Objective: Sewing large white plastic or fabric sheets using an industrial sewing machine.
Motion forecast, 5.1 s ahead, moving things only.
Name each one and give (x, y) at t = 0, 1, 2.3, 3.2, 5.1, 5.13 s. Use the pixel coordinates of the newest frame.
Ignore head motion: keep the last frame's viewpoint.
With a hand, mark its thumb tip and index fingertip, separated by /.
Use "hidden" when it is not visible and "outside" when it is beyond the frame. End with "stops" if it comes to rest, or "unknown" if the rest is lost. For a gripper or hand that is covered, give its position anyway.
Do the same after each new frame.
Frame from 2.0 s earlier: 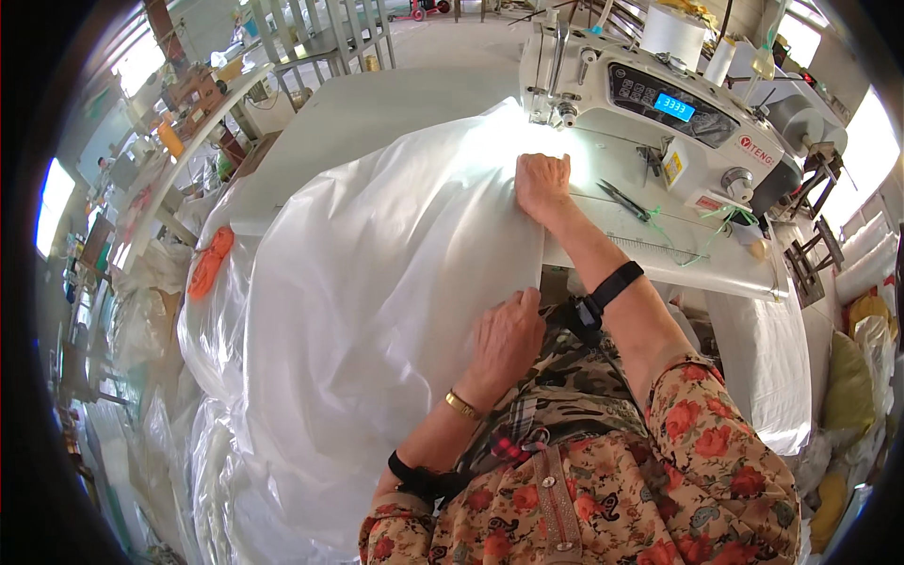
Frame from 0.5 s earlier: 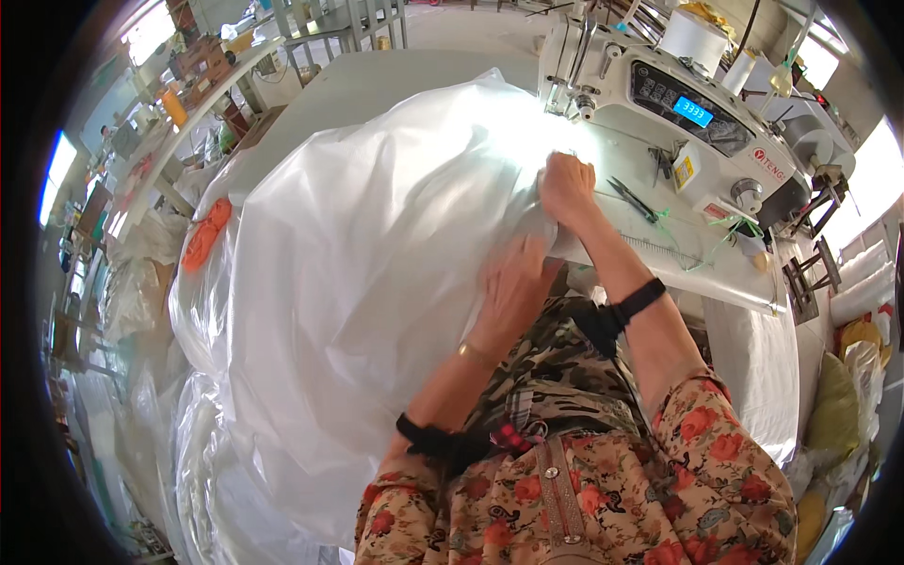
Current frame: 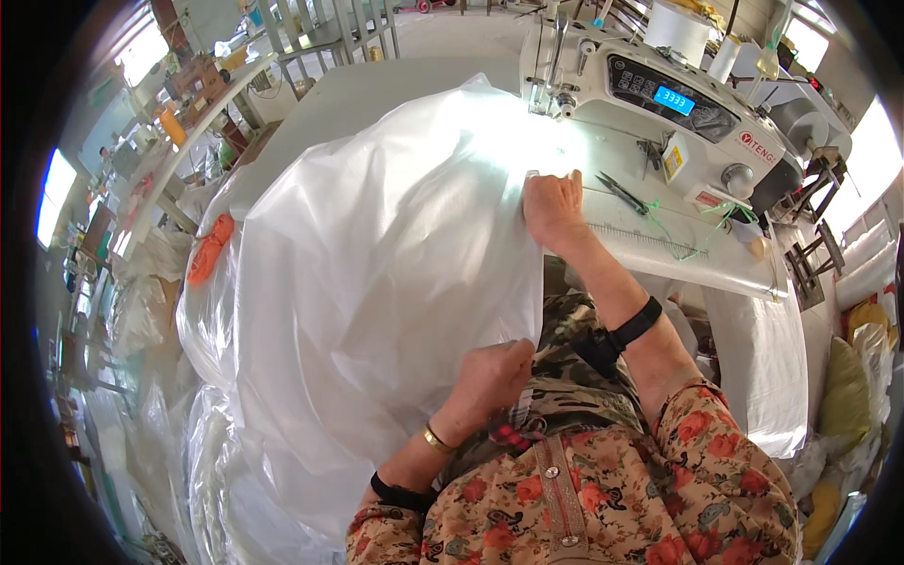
large white plastic sheet: (388, 268) (389, 285) (438, 286) (446, 292) (406, 335) (409, 333)
left hand: (525, 362)/(522, 359) (448, 378)/(442, 364) (453, 418)/(441, 403) (480, 377)/(473, 360) (461, 401)/(447, 404) (456, 406)/(442, 409)
right hand: (536, 198)/(536, 198) (525, 270)/(542, 253) (582, 295)/(580, 279) (487, 395)/(488, 391) (516, 374)/(489, 349) (511, 380)/(477, 356)

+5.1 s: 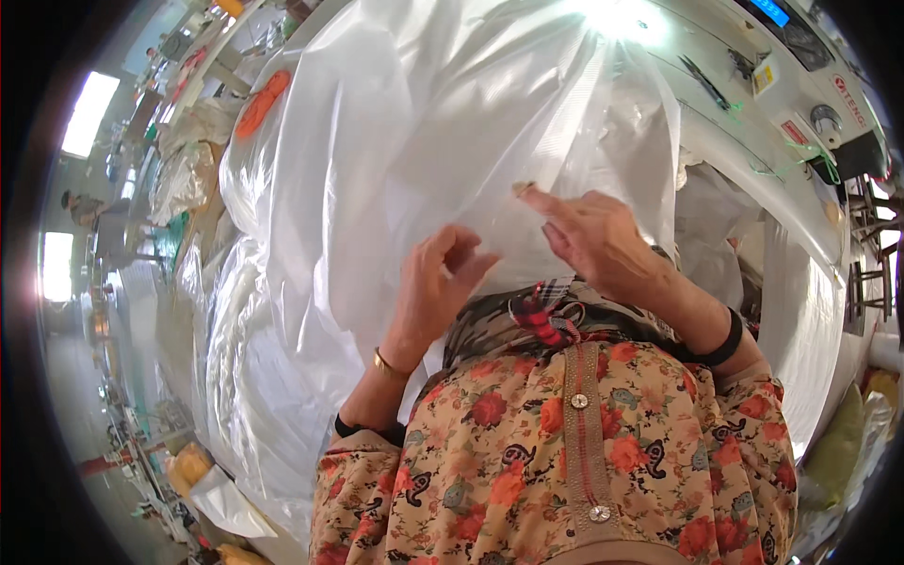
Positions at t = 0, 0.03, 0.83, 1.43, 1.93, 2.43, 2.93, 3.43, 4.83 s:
large white plastic sheet: (445, 162) (449, 163) (410, 182) (383, 174) (320, 189) (390, 193) (380, 196) (388, 196) (368, 189)
left hand: (490, 251)/(474, 252) (483, 256)/(466, 257) (452, 344)/(457, 343) (290, 359)/(291, 343) (274, 243)/(253, 239) (379, 312)/(377, 317) (454, 302)/(446, 297) (436, 343)/(436, 347) (527, 206)/(511, 209)
right hand: (558, 236)/(535, 196) (551, 243)/(520, 203) (521, 237)/(496, 217) (542, 249)/(522, 243) (541, 256)/(525, 256) (539, 250)/(518, 249) (520, 245)/(505, 240) (529, 253)/(504, 233) (608, 183)/(612, 160)

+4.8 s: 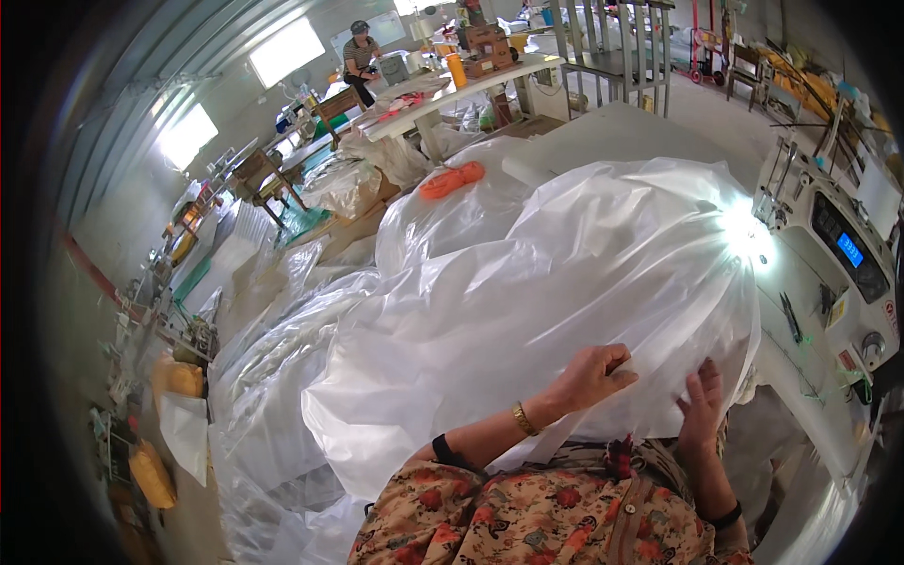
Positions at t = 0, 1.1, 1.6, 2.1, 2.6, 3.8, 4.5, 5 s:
large white plastic sheet: (530, 311) (606, 333) (615, 335) (644, 332) (636, 326) (564, 333) (588, 329) (620, 289)
left hand: (634, 375)/(622, 373) (628, 412)/(633, 403) (622, 407)/(614, 402) (622, 403)/(621, 415) (617, 408)/(610, 416) (593, 412)/(600, 413) (595, 375)/(584, 387) (653, 402)/(648, 399)
right hand: (693, 378)/(702, 362) (640, 422)/(639, 414) (642, 433)/(648, 430) (604, 449)/(613, 443) (712, 413)/(745, 393) (622, 432)/(627, 420) (635, 418)/(641, 394) (628, 318)/(642, 301)

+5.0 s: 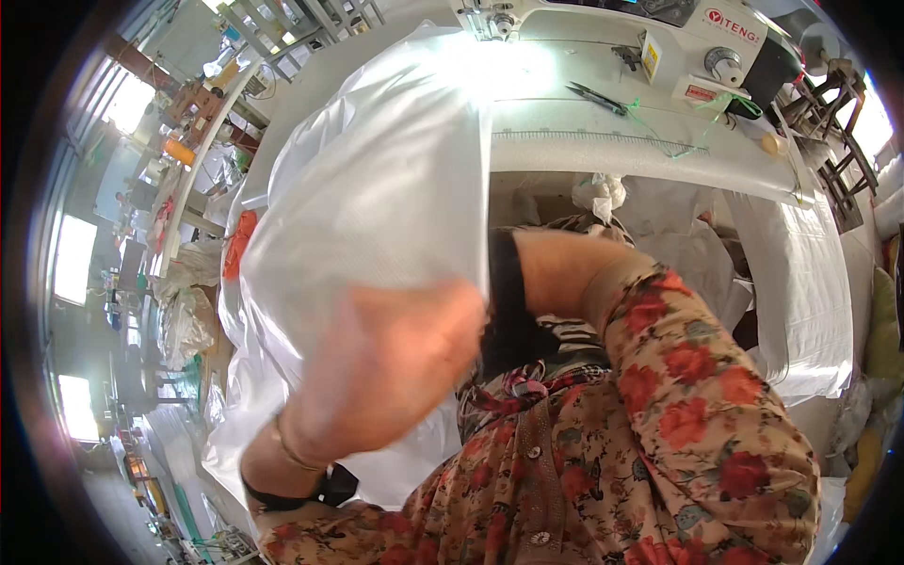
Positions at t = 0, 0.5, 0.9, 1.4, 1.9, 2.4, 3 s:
large white plastic sheet: (367, 233) (381, 272) (397, 270) (393, 258) (379, 245) (382, 251) (383, 244)
left hand: (462, 327)/(445, 335) (502, 361)/(501, 357) (538, 357)/(533, 351) (544, 352)/(539, 351) (523, 303)/(520, 300) (540, 294)/(537, 291) (524, 230)/(517, 231)
right hand: (423, 238)/(431, 208) (519, 157)/(526, 170) (512, 96)/(515, 96) (519, 121)/(524, 122) (509, 107)/(510, 110) (520, 131)/(525, 132) (518, 102)/(514, 102)

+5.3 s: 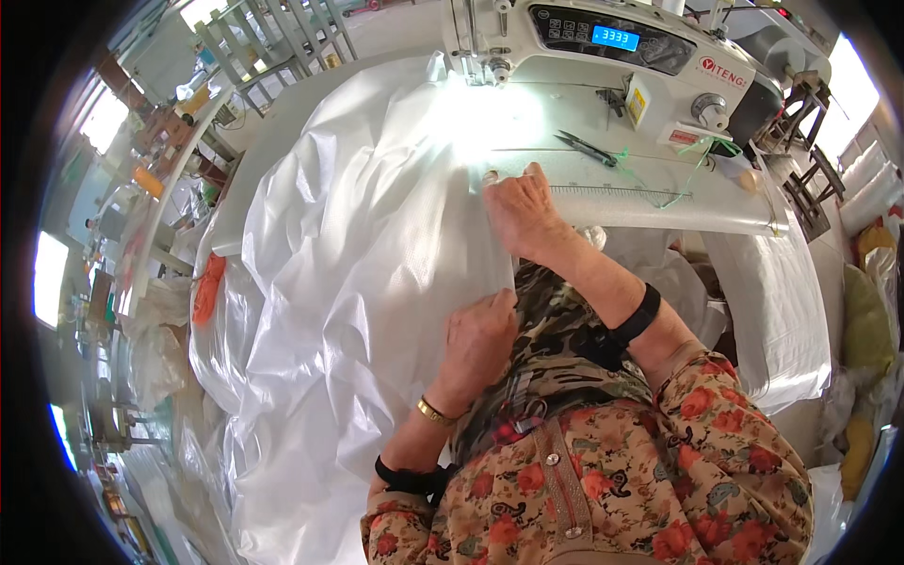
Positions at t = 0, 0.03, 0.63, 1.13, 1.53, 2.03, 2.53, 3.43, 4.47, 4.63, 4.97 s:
large white plastic sheet: (360, 282) (362, 280) (350, 255) (346, 281) (349, 306) (338, 294) (342, 268) (340, 288) (335, 271) (335, 266) (337, 250)
left hand: (510, 309)/(507, 311) (507, 309)/(505, 310) (467, 261)/(463, 257) (479, 247)/(475, 233) (454, 327)/(446, 320) (432, 267)/(411, 245) (432, 194)/(416, 176) (457, 190)/(445, 167) (449, 152)/(433, 139) stops
right hand: (508, 216)/(500, 208) (508, 215)/(499, 206) (480, 169)/(476, 166) (477, 155)/(475, 149) (485, 139)/(482, 138) (492, 142)/(494, 139) (500, 158)/(502, 151) (499, 166)/(498, 165) (505, 138)/(497, 132) (505, 142)/(493, 136) (503, 147)/(489, 137)

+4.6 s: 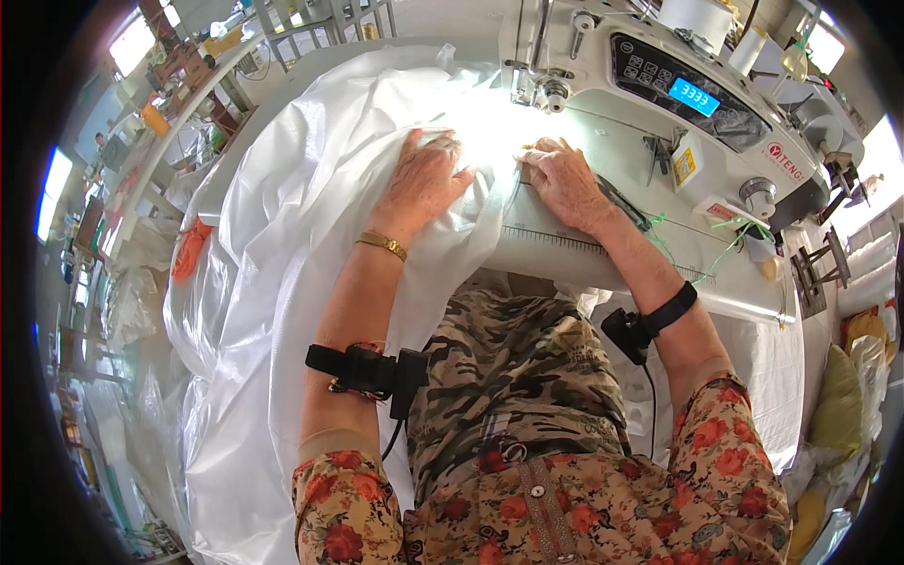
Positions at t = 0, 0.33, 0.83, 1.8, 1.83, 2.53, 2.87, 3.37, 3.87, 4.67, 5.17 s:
large white plastic sheet: (322, 268) (327, 252) (324, 248) (329, 248) (328, 247) (377, 242) (373, 269) (298, 281) (289, 273) (196, 266) (192, 259)
left hand: (467, 170)/(454, 145) (464, 168)/(449, 143) (463, 157)/(452, 128) (461, 152)/(451, 123) (460, 152)/(451, 123) (319, 148)/(300, 142) (301, 236)/(296, 228) (116, 291)/(86, 283) (468, 463)/(479, 438) (157, 493)/(129, 474) unknown
right hand: (535, 170)/(523, 159) (531, 175)/(519, 159) (524, 174)/(522, 164) (524, 177)/(526, 170) (522, 177)/(527, 170) (525, 176)/(506, 153) (523, 163)/(513, 154) (494, 292)/(493, 281) (329, 334)/(312, 321) (301, 312)/(308, 272) (340, 288)/(351, 298)

